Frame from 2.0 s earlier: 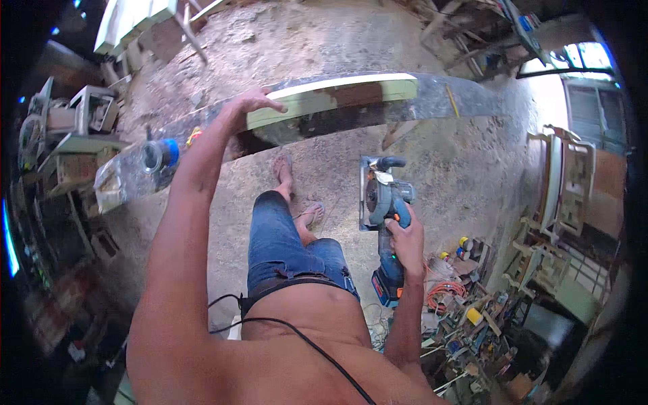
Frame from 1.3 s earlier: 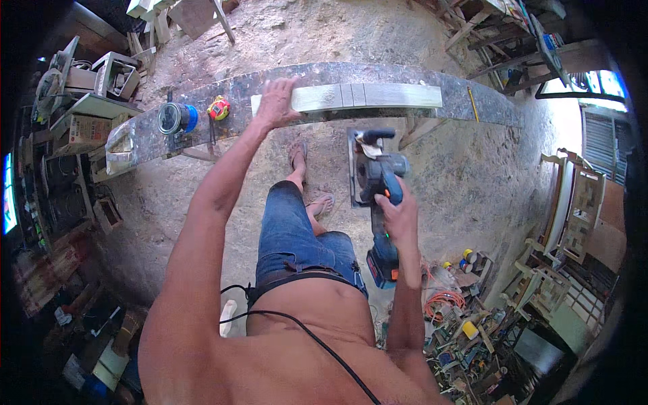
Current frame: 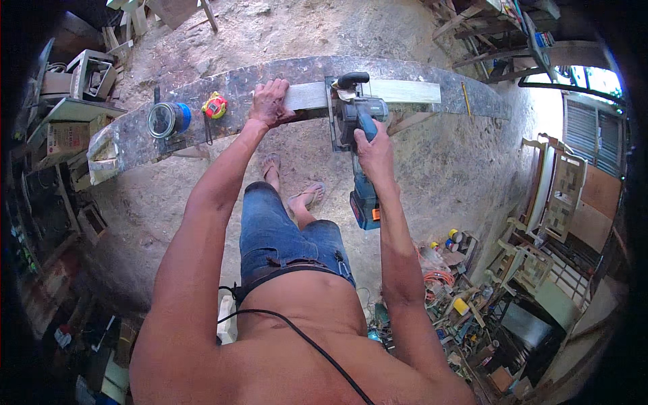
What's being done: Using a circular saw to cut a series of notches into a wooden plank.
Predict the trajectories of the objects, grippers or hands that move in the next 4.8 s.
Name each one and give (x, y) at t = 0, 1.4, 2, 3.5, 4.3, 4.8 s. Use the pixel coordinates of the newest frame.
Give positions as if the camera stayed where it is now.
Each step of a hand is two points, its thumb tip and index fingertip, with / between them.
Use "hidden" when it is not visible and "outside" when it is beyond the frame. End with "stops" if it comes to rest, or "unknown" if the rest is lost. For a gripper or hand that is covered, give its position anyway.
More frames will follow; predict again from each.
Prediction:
blue cordless circular saw: (359, 124) (390, 88) (405, 270) (430, 235) (450, 195) (448, 175)
pale wooden plank: (349, 93) (351, 92) (352, 77) (351, 72) (342, 87) (343, 86)
left hand: (294, 109)/(287, 87) (294, 110)/(287, 87) (294, 89)/(292, 72) (329, 97)/(327, 58) (328, 100)/(333, 73) (329, 101)/(340, 72)
right hand: (358, 129)/(369, 120) (398, 97)/(409, 89) (407, 279)/(412, 275) (437, 250)/(437, 252) (453, 204)/(460, 198) (453, 185)/(460, 179)

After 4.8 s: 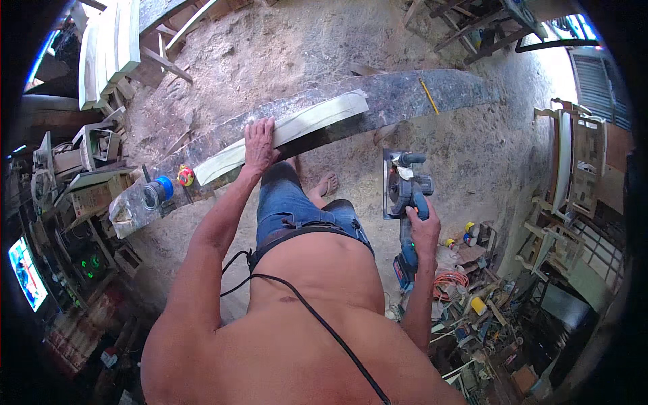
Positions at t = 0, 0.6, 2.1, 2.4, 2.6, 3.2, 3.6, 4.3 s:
blue cordless circular saw: (406, 195) (396, 183) (413, 212) (422, 211) (399, 211) (337, 225) (316, 229) (324, 244)
pale wooden plank: (278, 133) (286, 130) (300, 130) (325, 119) (305, 125) (301, 120) (292, 113) (311, 123)
left hand: (275, 146)/(274, 119) (288, 147)/(278, 115) (276, 117)/(290, 112) (285, 108)/(295, 111) (297, 140)/(290, 138) (238, 162)/(244, 144) (232, 159)/(240, 144) (244, 164)/(235, 139)
right hand: (409, 208)/(423, 197) (400, 197)/(411, 182) (413, 223)/(424, 214) (412, 215)/(421, 203) (402, 221)/(412, 209) (339, 241)/(353, 229) (321, 248)/(338, 231) (324, 255)/(338, 243)

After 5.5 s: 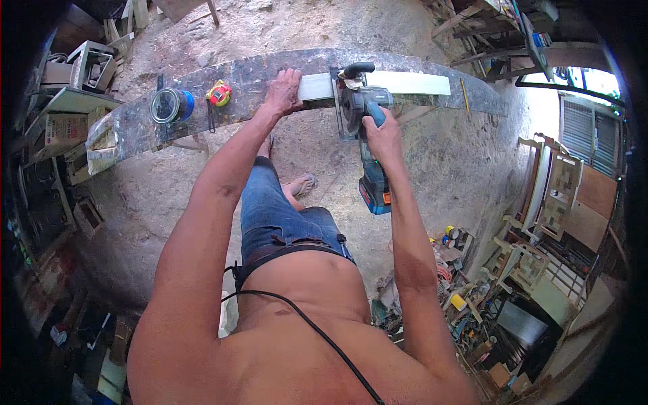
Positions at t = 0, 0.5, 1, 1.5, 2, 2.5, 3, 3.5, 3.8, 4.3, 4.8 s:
blue cordless circular saw: (363, 111) (362, 100) (362, 88) (366, 72) (352, 122) (352, 115) (349, 102) (349, 90) (348, 74) (397, 118) (348, 124)
left hand: (300, 98)/(297, 78) (298, 97)/(298, 78) (297, 97)/(299, 80) (297, 96)/(299, 80) (294, 101)/(290, 80) (296, 102)/(292, 78) (293, 102)/(292, 77) (293, 100)/(294, 79) (293, 98)/(293, 78) (295, 82)/(296, 77) (294, 100)/(288, 77)
right hand: (367, 117)/(377, 109) (367, 103)/(376, 97) (366, 88)/(372, 86) (372, 78)/(379, 73) (357, 131)/(367, 118) (354, 122)/(365, 111) (352, 108)/(364, 99) (350, 90)/(362, 81) (353, 74)/(363, 68) (398, 120)/(403, 111) (352, 132)/(362, 119)

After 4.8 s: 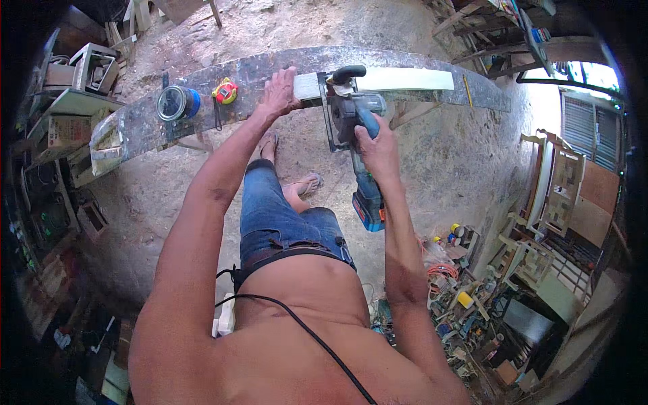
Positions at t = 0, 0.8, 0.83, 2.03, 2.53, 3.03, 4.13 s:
blue cordless circular saw: (355, 119) (344, 105) (344, 103) (396, 58) (400, 144) (363, 113) (339, 103)
right hand: (359, 127)/(369, 114) (346, 114)/(356, 103) (345, 113)/(356, 102) (409, 70)/(418, 64) (406, 157)/(412, 151) (365, 122)/(373, 114) (338, 112)/(350, 102)

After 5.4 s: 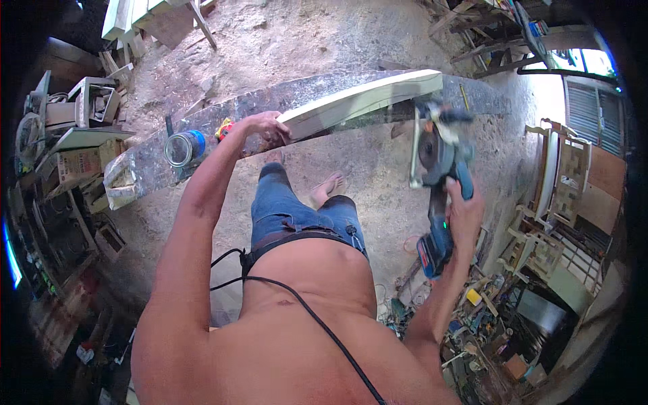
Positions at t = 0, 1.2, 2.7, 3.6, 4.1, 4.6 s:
blue cordless circular saw: (442, 160) (446, 214) (432, 125) (429, 108) (429, 102) (471, 88)
pale wooden plank: (359, 98) (359, 97) (343, 106) (341, 107) (340, 108) (347, 102)
left hand: (287, 134)/(287, 132) (289, 135)/(279, 121) (368, 113)/(361, 93) (370, 112)/(362, 93) (370, 113)/(363, 94) (373, 110)/(359, 89)
right hand: (451, 181)/(456, 175) (450, 221)/(450, 220) (437, 130)/(440, 122) (434, 107)/(437, 102) (434, 98)/(434, 97) (480, 92)/(476, 87)

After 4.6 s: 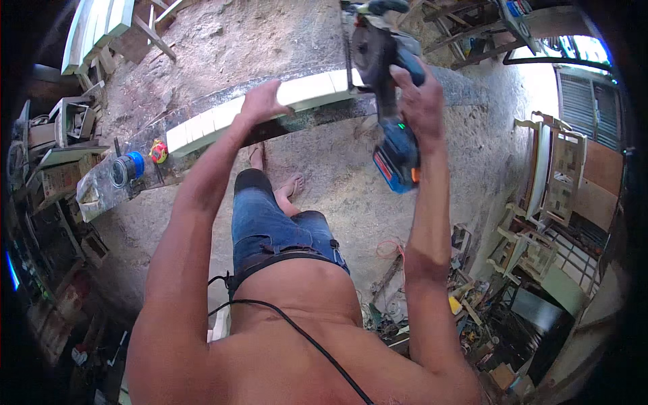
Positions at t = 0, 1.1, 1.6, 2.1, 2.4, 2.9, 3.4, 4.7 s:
blue cordless circular saw: (385, 66) (366, 133) (362, 117) (357, 105) (357, 100) (403, 107) (393, 221) (348, 139)
pale wooden plank: (263, 108) (257, 121) (256, 123) (253, 125) (253, 123) (254, 108) (255, 101) (251, 129)
left hand: (292, 111)/(277, 91) (285, 127)/(275, 99) (286, 128)/(276, 100) (282, 130)/(276, 105) (284, 129)/(277, 104) (276, 114)/(273, 101) (269, 105)/(271, 96) (287, 129)/(279, 104)
right hand: (395, 68)/(397, 62) (370, 138)/(379, 127) (366, 119)/(375, 110) (362, 104)/(372, 98) (361, 95)/(368, 91) (409, 117)/(415, 110) (394, 231)/(400, 222) (351, 148)/(363, 135)

